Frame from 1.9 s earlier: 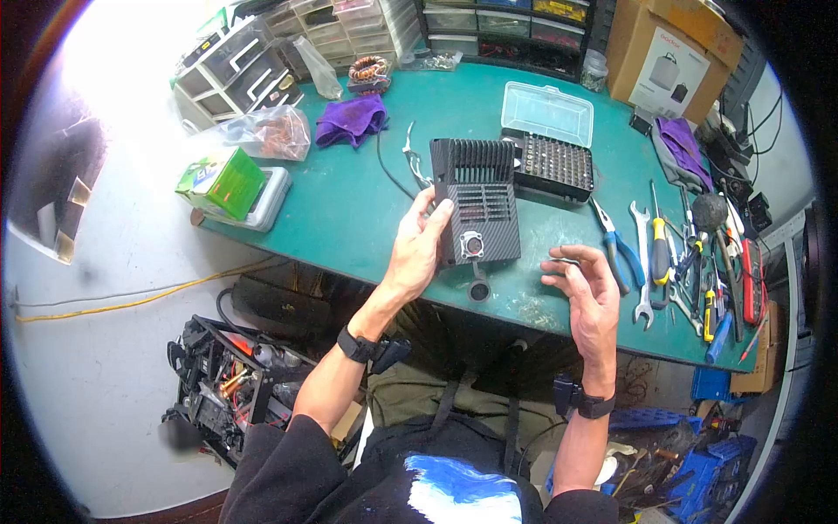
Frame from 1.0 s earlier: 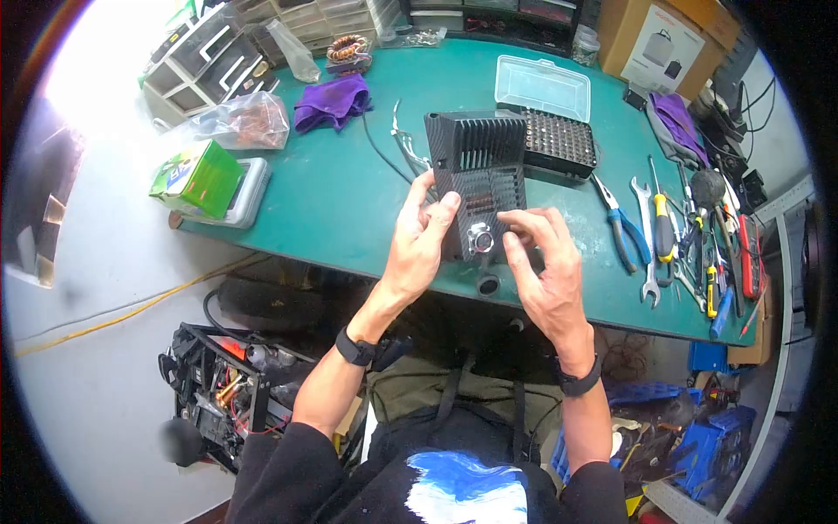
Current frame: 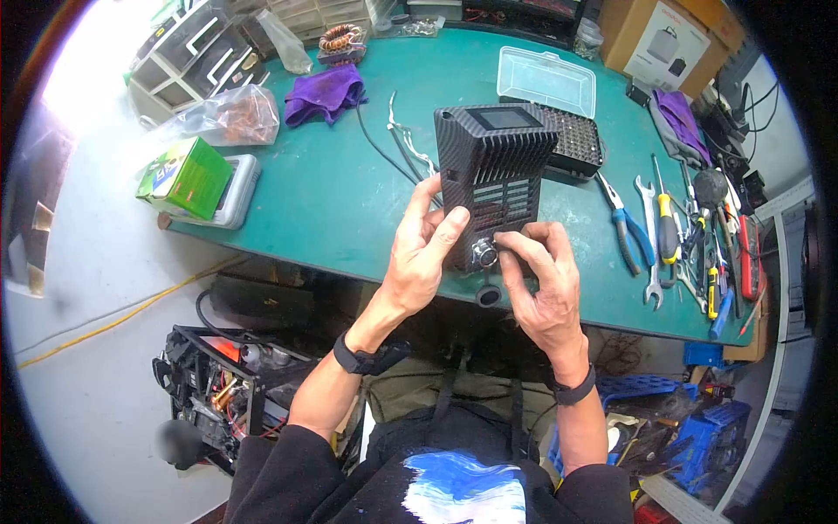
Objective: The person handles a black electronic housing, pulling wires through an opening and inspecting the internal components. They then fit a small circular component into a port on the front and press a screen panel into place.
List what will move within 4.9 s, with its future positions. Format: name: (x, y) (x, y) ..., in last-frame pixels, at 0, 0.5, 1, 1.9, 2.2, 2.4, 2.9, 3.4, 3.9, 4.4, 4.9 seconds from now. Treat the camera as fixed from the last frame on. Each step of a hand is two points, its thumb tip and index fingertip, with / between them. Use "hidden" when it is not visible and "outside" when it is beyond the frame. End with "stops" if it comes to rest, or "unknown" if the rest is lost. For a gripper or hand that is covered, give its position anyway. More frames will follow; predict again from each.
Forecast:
left hand: (460, 213)/(456, 175) (455, 206)/(451, 171) (451, 194)/(449, 170) (451, 197)/(447, 172) (468, 229)/(457, 180) (480, 237)/(474, 182) (499, 244)/(504, 204) (504, 251)/(513, 216) stops
right hand: (506, 260)/(505, 232) (507, 261)/(505, 228) (516, 257)/(518, 223) (489, 275)/(536, 210) (491, 280)/(526, 208) (508, 270)/(530, 206) (544, 241)/(544, 213) (551, 236)/(546, 211) (553, 235)/(546, 212) (564, 231)/(547, 210) (571, 231)/(548, 208)

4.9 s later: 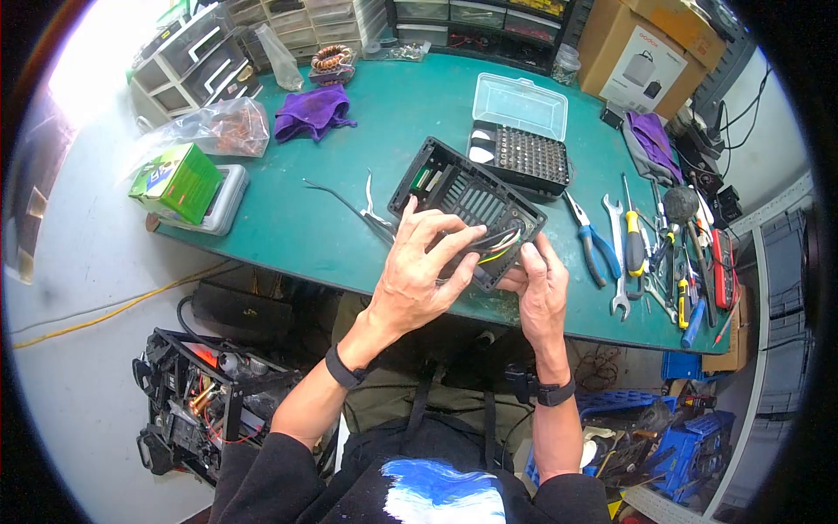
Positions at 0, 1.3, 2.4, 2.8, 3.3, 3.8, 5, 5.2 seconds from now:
left hand: (467, 259)/(480, 230) (485, 284)/(490, 225) (481, 285)/(500, 258) (481, 290)/(498, 263) (483, 290)/(491, 263) (483, 288)/(478, 255) (482, 289)/(472, 268) (483, 289)/(473, 268)
right hand: (532, 243)/(513, 224) (541, 238)/(514, 219) (535, 244)/(535, 216) (535, 246)/(535, 218) stops

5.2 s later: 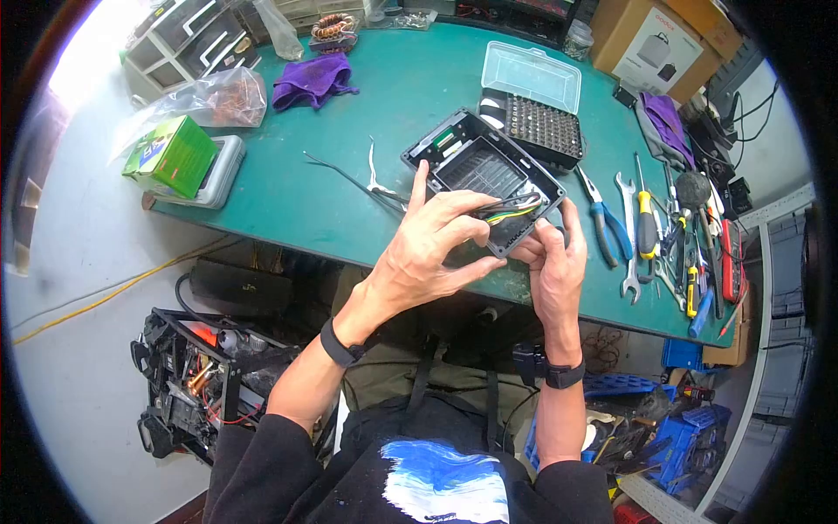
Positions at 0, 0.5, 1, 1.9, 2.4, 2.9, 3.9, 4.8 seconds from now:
left hand: (491, 264)/(482, 240) (489, 262)/(480, 244) (485, 261)/(478, 238) (462, 244)/(470, 215) (463, 246)/(471, 211) (486, 269)/(487, 240) (486, 267)/(491, 235) (489, 262)/(490, 220)
right hand: (544, 220)/(552, 193) (540, 226)/(548, 191) (524, 227)/(548, 193) (538, 227)/(548, 187) (541, 224)/(551, 185) (545, 224)/(553, 192) (544, 221)/(542, 192) (548, 215)/(541, 190)

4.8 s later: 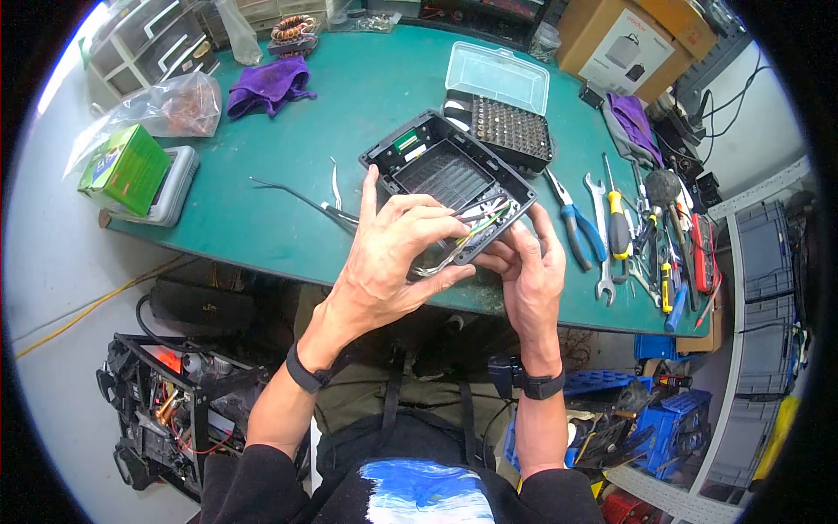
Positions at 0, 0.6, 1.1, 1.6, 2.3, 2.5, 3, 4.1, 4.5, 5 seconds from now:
black vented electronic housing with wires: (448, 187) (448, 186) (452, 188) (454, 181) (409, 204) (406, 204) (388, 209) (376, 212) stops
left hand: (460, 274)/(461, 230) (461, 273)/(465, 229) (457, 270)/(454, 227) (447, 246)/(432, 201) (404, 200)/(382, 171) (403, 201)/(381, 172) (365, 197)/(358, 157) (354, 204)/(350, 155) (368, 200)/(350, 157) (371, 199)/(350, 158)
right hand: (522, 221)/(512, 195) (522, 221)/(512, 198) (516, 229)/(539, 198) (486, 244)/(524, 197) (435, 299)/(499, 229) (438, 293)/(489, 233) (421, 314)/(464, 242) (428, 283)/(431, 251) (429, 291)/(416, 257) (431, 286)/(420, 247)

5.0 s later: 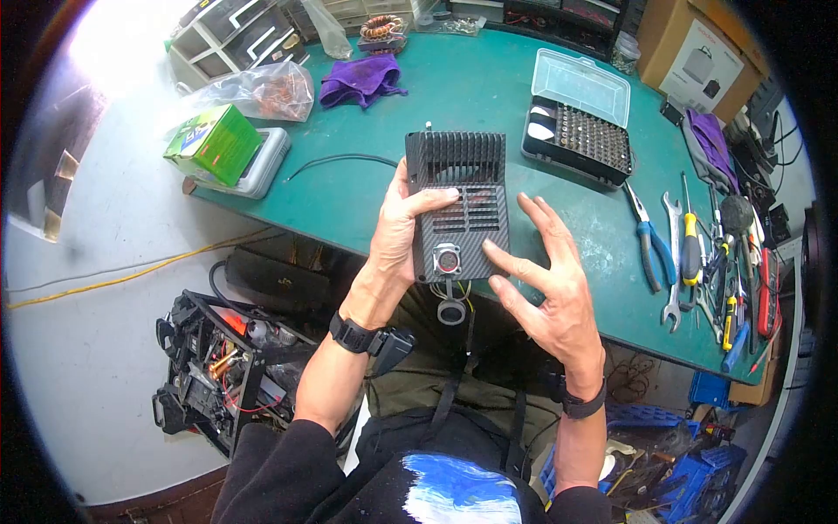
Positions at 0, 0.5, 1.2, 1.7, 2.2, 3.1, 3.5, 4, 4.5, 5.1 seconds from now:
black vented electronic housing with wires: (458, 207) (460, 206) (459, 205) (458, 205) (459, 205) (499, 220) stops
left hand: (455, 192)/(438, 153) (454, 192)/(436, 153) (453, 193)/(436, 155) (454, 192)/(437, 153) (454, 192)/(436, 152) (502, 210)/(486, 161) (502, 198)/(486, 157) (494, 187)/(472, 136) (490, 189)/(469, 138) (486, 191)/(461, 142)
right hand: (503, 283)/(497, 243) (498, 287)/(505, 249) (499, 286)/(505, 245) (502, 279)/(514, 240) (503, 281)/(504, 246) (524, 276)/(541, 223) (541, 269)/(544, 228) (546, 263)/(545, 229) (546, 252)/(542, 228) (546, 251)/(542, 226)

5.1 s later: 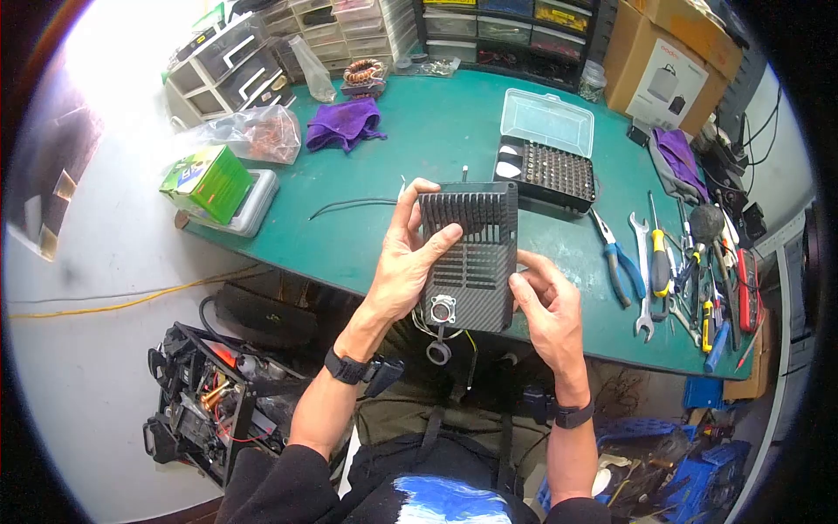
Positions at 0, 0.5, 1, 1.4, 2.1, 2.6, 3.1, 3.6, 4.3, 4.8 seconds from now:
black vented electronic housing with wires: (470, 255) (465, 259) (463, 268) (467, 274) (460, 273) (465, 271) (464, 273) (462, 272) (474, 261) (485, 241)
left hand: (456, 229)/(433, 185) (458, 258)/(433, 208) (444, 293)/(444, 240) (435, 301)/(482, 230) (367, 215)/(373, 206) (460, 296)/(482, 234) (457, 287)/(471, 218) (435, 270)/(414, 206) (399, 248)/(391, 232) (447, 230)/(435, 199)
right hand: (513, 279)/(510, 257) (496, 294)/(506, 254) (495, 305)/(506, 261) (494, 309)/(505, 263) (497, 308)/(503, 264) (496, 308)/(505, 262) (496, 310)/(503, 264) (499, 300)/(503, 259) (531, 280)/(534, 238) (541, 266)/(545, 232)

